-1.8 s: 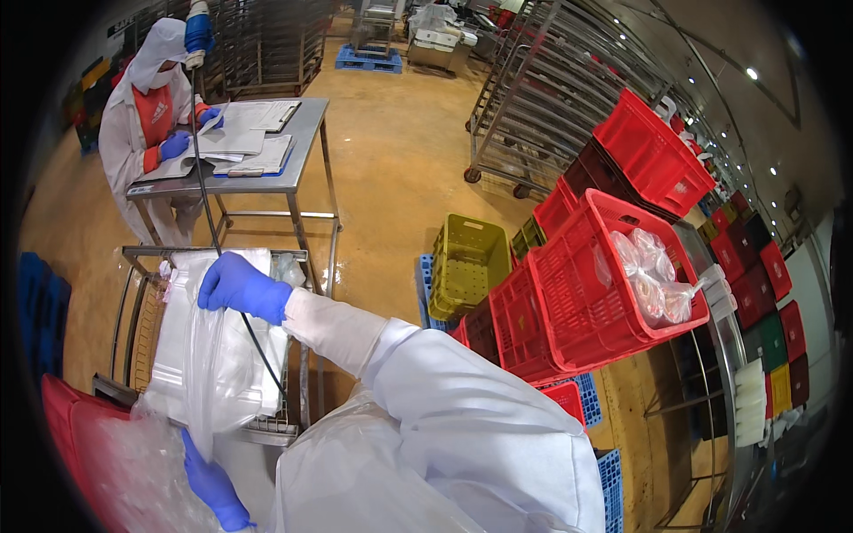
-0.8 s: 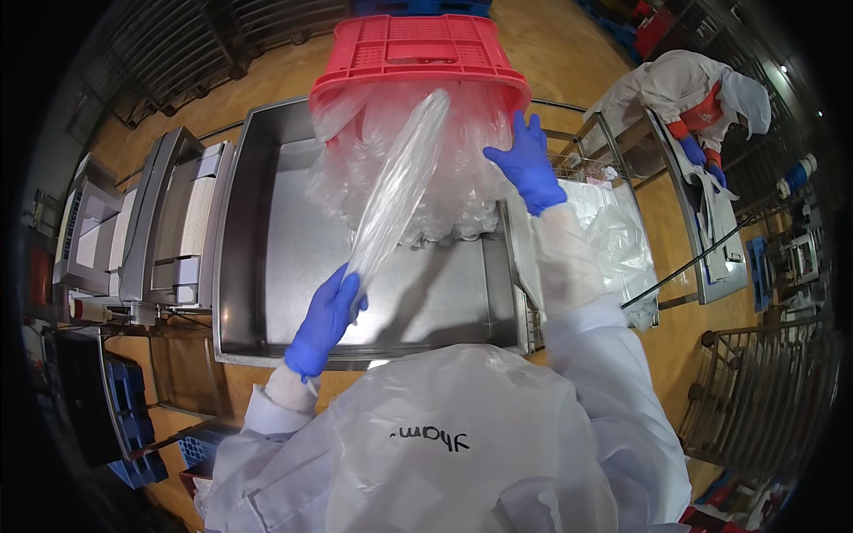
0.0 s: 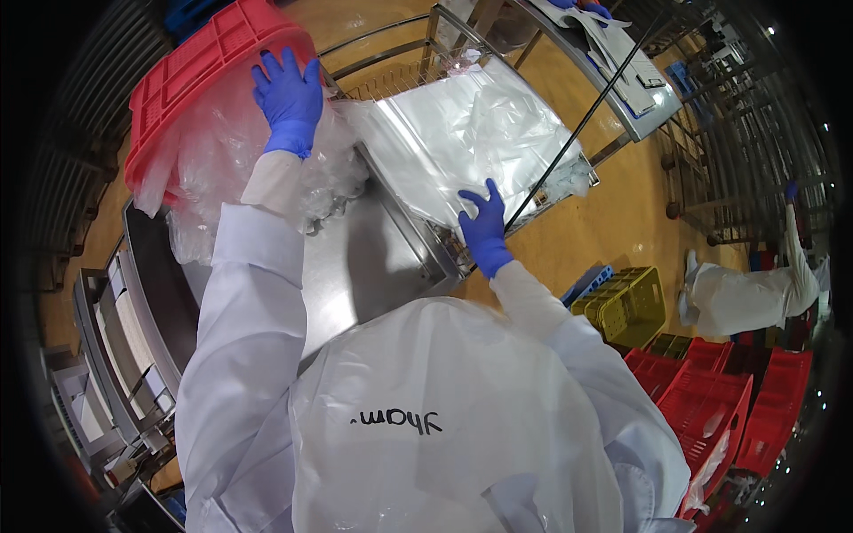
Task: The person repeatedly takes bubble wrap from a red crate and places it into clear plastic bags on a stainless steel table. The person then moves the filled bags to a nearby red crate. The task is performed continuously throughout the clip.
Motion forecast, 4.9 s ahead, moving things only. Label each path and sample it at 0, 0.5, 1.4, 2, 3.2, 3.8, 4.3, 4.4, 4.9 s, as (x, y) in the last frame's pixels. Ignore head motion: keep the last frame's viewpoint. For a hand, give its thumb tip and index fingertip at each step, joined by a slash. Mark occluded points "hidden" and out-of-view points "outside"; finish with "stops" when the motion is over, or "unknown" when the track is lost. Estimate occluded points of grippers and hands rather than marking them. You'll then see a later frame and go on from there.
clear plastic bag: (284, 113) (280, 95) (280, 95) (280, 95) (280, 95) hidden hidden hidden hidden
clear plastic bag: (473, 140) (474, 147) (575, 192) (494, 166) (477, 193) (594, 255) (667, 351) (672, 368) (675, 372)
left hand: (309, 60)/(276, 49) (423, 214)/(423, 202) (510, 192)/(509, 195) (471, 202)/(470, 180) (467, 241)/(469, 218) (541, 291)/(545, 272) (603, 266)/(605, 272) (627, 276)/(624, 276) (634, 283)/(646, 276)
right hand: (465, 214)/(465, 192) (455, 165)/(453, 159) (523, 192)/(524, 182) (486, 145)/(473, 133) (503, 191)/(493, 180) (553, 283)/(554, 272) (639, 331)/(650, 325) (649, 334)/(670, 324) (630, 353)/(635, 340)

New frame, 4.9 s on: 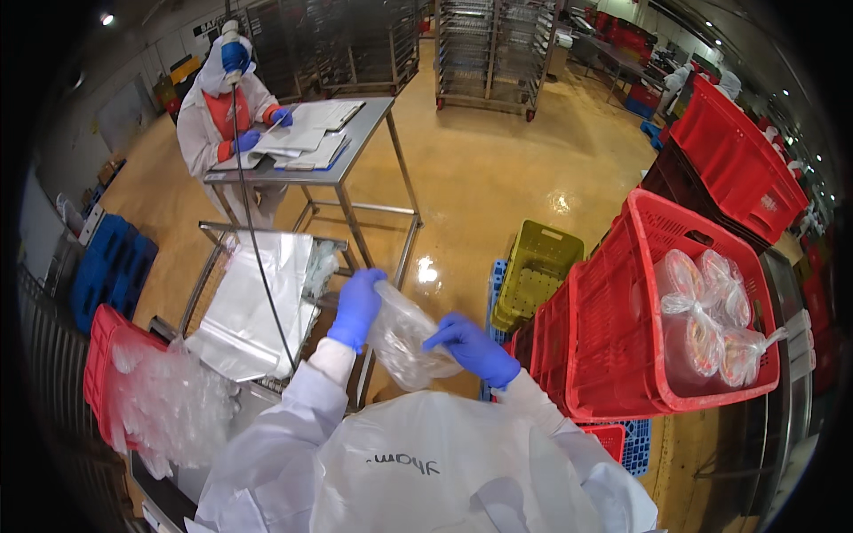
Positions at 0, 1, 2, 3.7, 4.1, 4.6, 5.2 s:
clear plastic bag: (407, 340) (464, 216) (496, 127) (526, 84) (519, 77) (509, 82) (464, 96)
left hand: (381, 292)/(390, 275) (423, 207)/(425, 202) (456, 129)/(456, 111) (499, 75)/(504, 72) (488, 70)/(490, 68) (466, 83)/(469, 78) (454, 112)/(448, 98)
right hand: (452, 342)/(442, 329) (513, 221)/(511, 215) (539, 138)/(542, 127) (556, 103)/(555, 98) (550, 96)/(549, 93) (544, 92)/(544, 91) (484, 84)/(482, 81)

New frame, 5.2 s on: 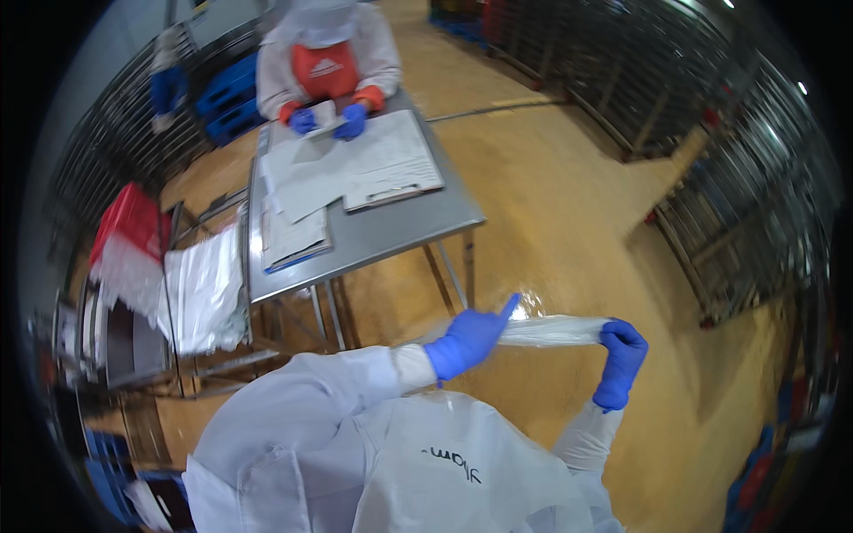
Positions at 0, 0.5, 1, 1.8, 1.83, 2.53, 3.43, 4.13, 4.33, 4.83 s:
clear plastic bag: (533, 332) (270, 317) (131, 370) (115, 271) (114, 272) (112, 276) hidden hidden hidden hidden
left hand: (488, 338)/(516, 302) (248, 367)/(244, 346) (147, 419)/(131, 400) (107, 285)/(111, 283) (108, 282)/(111, 279) (116, 285)/(113, 276) (103, 288)/(99, 282) (136, 322)/(143, 319) (144, 311)/(153, 314) (169, 297)/(174, 297)
right hand: (601, 337)/(603, 329) (340, 269)/(334, 258) (142, 306)/(141, 304) (125, 262)/(121, 248) (126, 265)/(122, 250) (118, 281)/(113, 263) (149, 314)/(150, 300) (185, 304)/(189, 301) (179, 298)/(183, 295) (165, 309)/(172, 305)

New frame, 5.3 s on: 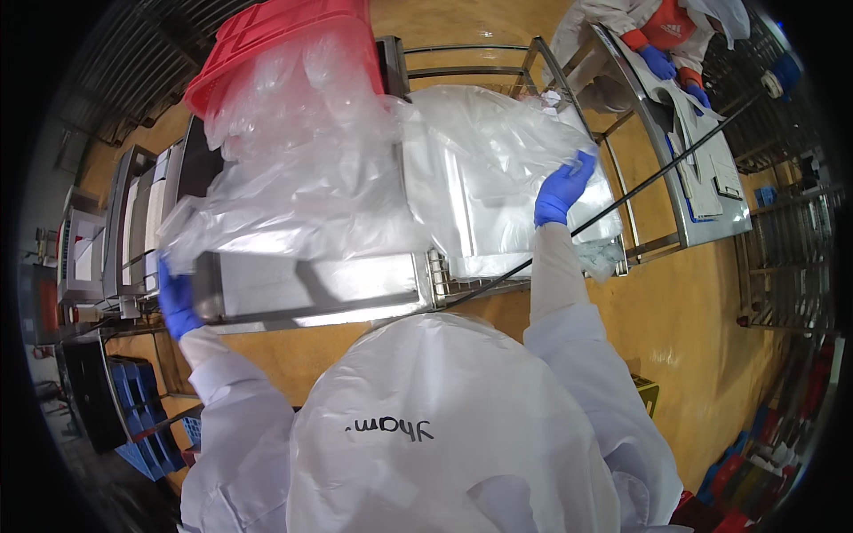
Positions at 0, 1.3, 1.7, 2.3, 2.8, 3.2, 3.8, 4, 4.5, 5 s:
clear plastic bag: (380, 187) (200, 263) (242, 241) (282, 234) (288, 217) (283, 215) (264, 210) (216, 240) (213, 230) (124, 255)
left hand: (171, 244)/(177, 234) (268, 224)/(268, 203) (274, 239)/(276, 233) (284, 232)/(286, 232) (280, 212)/(284, 205) (267, 199)/(269, 196) (233, 219)/(242, 205) (214, 236)/(216, 223) (299, 186)/(256, 128) (195, 294)/(178, 251)
right hand: (571, 169)/(583, 160) (280, 257)/(260, 225) (362, 204)/(362, 190) (385, 210)/(386, 200) (393, 195)/(398, 193) (382, 177)/(384, 177) (405, 151)/(398, 148) (387, 158)/(382, 151) (332, 145)/(330, 132) (255, 118)/(258, 102)

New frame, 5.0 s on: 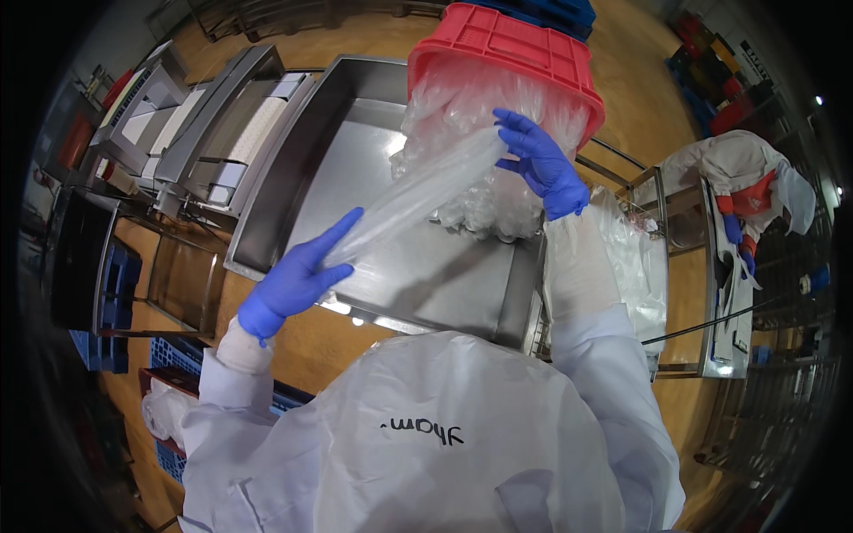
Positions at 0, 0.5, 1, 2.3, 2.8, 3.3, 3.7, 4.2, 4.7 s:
clear plastic bag: (418, 195) (437, 121) hidden hidden hidden hidden hidden hidden hidden
clear plastic bag: (630, 266) (630, 266) (630, 266) (548, 227) (513, 228) (450, 199) (443, 179) (478, 218) (459, 235)
left hand: (345, 263)/(352, 205) (430, 100)/(419, 77) (467, 98)/(442, 70) (484, 254)/(490, 252) (478, 236)/(474, 222) (406, 214)/(414, 208) (433, 198)/(420, 189) (459, 274)/(478, 262) (394, 224)/(402, 197)
right hand: (509, 136)/(504, 118) (435, 255)/(437, 230) (599, 277)/(612, 265) (530, 270)/(529, 262) (496, 231)/(498, 218) (449, 217)/(452, 194) (455, 208)/(459, 160) (533, 225)/(529, 219) (522, 250)/(518, 245)

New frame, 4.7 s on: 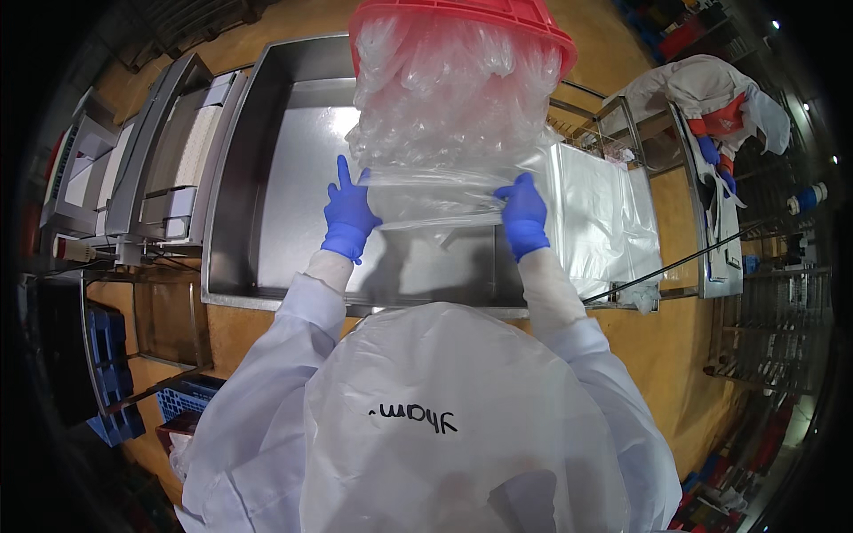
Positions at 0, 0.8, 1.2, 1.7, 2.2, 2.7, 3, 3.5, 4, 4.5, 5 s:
clear plastic bag: (437, 203) (436, 212) (450, 205) (479, 192) (504, 178) (499, 172) (479, 165) (434, 162) (376, 93) (360, 46) hidden
left hand: (364, 207)/(365, 177) (382, 207)/(390, 201) (387, 203)/(396, 193) (410, 182)/(413, 179) (422, 171)/(425, 165) (402, 175)/(405, 157) (343, 182)/(335, 157) (394, 187)/(418, 129) (333, 198)/(341, 145) (429, 25)/(408, 10) (505, 163)/(506, 149)
right hand: (507, 205)/(501, 200) (489, 202)/(491, 194) (507, 206)/(504, 190) (542, 186)/(538, 179) (572, 177)/(566, 175) (573, 172)/(568, 164) (576, 158)/(574, 147) (529, 120)/(524, 110) (465, 68)/(475, 38) (494, 200)/(493, 186) (531, 221)/(533, 217)

